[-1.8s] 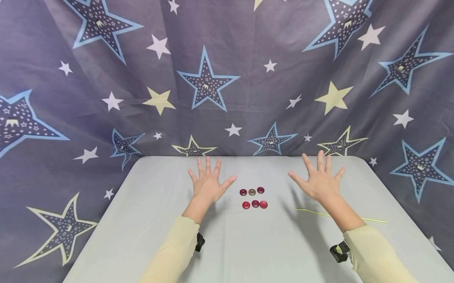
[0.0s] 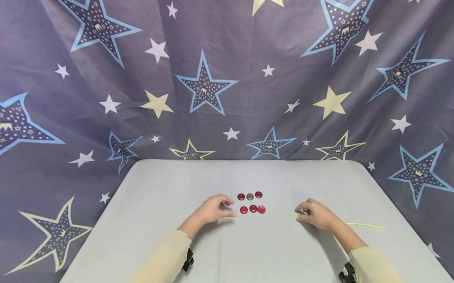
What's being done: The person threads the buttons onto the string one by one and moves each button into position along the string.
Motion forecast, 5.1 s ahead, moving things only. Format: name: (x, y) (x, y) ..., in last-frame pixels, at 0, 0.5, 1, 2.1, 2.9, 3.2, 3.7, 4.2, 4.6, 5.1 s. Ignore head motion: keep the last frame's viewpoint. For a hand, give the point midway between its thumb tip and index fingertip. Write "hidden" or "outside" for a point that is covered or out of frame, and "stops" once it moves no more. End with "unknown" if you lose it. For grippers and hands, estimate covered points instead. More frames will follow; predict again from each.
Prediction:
thin yellow string: (351, 223) (338, 219) (332, 219) (333, 219) (328, 222) (324, 218) (324, 224) (326, 227) (325, 223) (323, 224)
bright red button: (244, 210) (244, 210) (243, 210) (244, 210) (241, 205) (239, 202) (237, 201) (239, 202) (241, 202) (243, 202)
left hand: (230, 208) (237, 209) (241, 210) (241, 211) (238, 205) (235, 202) (234, 201) (236, 202) stops
right hand: (291, 214) (289, 214) (289, 213) (283, 207) (278, 203) (276, 202) (270, 200) (266, 200) (263, 200) (256, 202)

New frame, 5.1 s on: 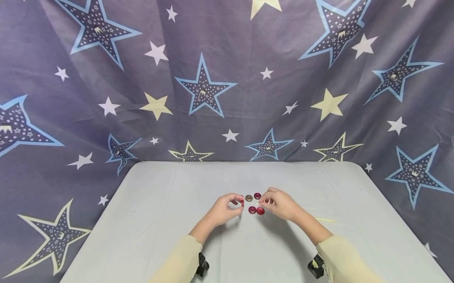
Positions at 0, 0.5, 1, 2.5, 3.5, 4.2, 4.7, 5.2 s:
thin yellow string: (321, 219) (316, 218) (314, 218) stops
right hand: (255, 203) (250, 205) (247, 204) (247, 206) (245, 203) (243, 201) stops

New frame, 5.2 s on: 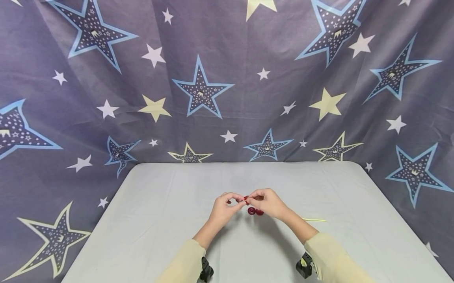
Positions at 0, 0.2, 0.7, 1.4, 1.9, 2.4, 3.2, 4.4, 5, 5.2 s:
thin yellow string: (309, 219) (310, 219) (312, 220) (312, 219) (313, 219) (316, 219) (252, 207) (265, 207) (271, 208) (272, 209)
bright red button: (247, 202) (247, 202) (247, 200) (247, 202) (249, 204) (253, 205) (261, 207) (273, 206) (280, 207) (282, 207)
left hand: (241, 199) (241, 199) (240, 199) (240, 201) (241, 203) (241, 205) (239, 207) (236, 210) stops
right hand: (243, 201) (243, 200) (243, 203) (241, 203) (244, 205) (248, 206) (256, 206) (269, 206) (275, 208) (277, 208)

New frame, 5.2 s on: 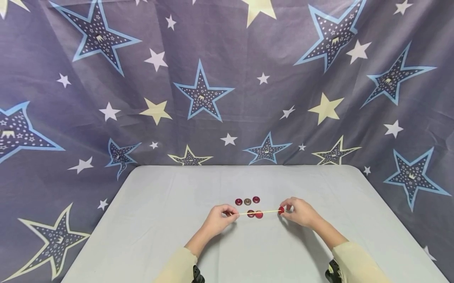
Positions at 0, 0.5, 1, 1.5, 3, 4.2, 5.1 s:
bright red button: (281, 210) (284, 209) (288, 208) (292, 208) (303, 208) (305, 210) hidden
right hand: (277, 210) (279, 209) (283, 208) (287, 208) (297, 209) (301, 210) (292, 207)

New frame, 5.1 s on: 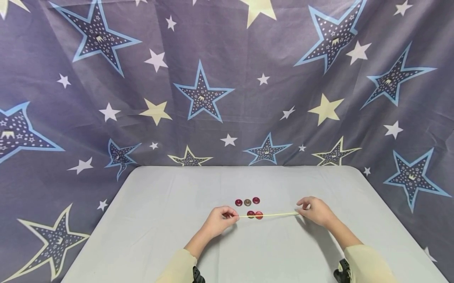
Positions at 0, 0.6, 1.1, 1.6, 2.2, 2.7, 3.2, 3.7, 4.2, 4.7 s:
thin yellow string: (278, 215) (278, 215) (276, 215) (269, 217) (255, 216) (294, 213) (292, 214) stops
left hand: (234, 217) (234, 216) (234, 216) (235, 216) (236, 215) (238, 214) (239, 214) stops
right hand: (292, 207) (282, 206) (275, 208) (266, 209) (256, 209) (249, 211) (245, 212) stops

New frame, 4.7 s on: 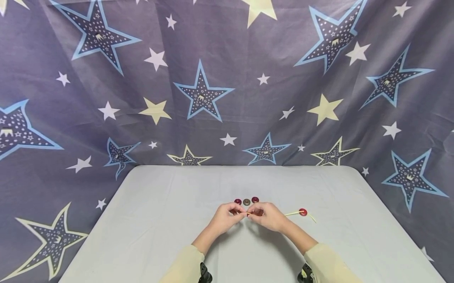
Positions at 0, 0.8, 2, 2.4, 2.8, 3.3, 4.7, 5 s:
thin yellow string: (288, 215) (292, 215) (297, 213) (297, 213) stops
right hand: (243, 215) (245, 214) (252, 210) stops

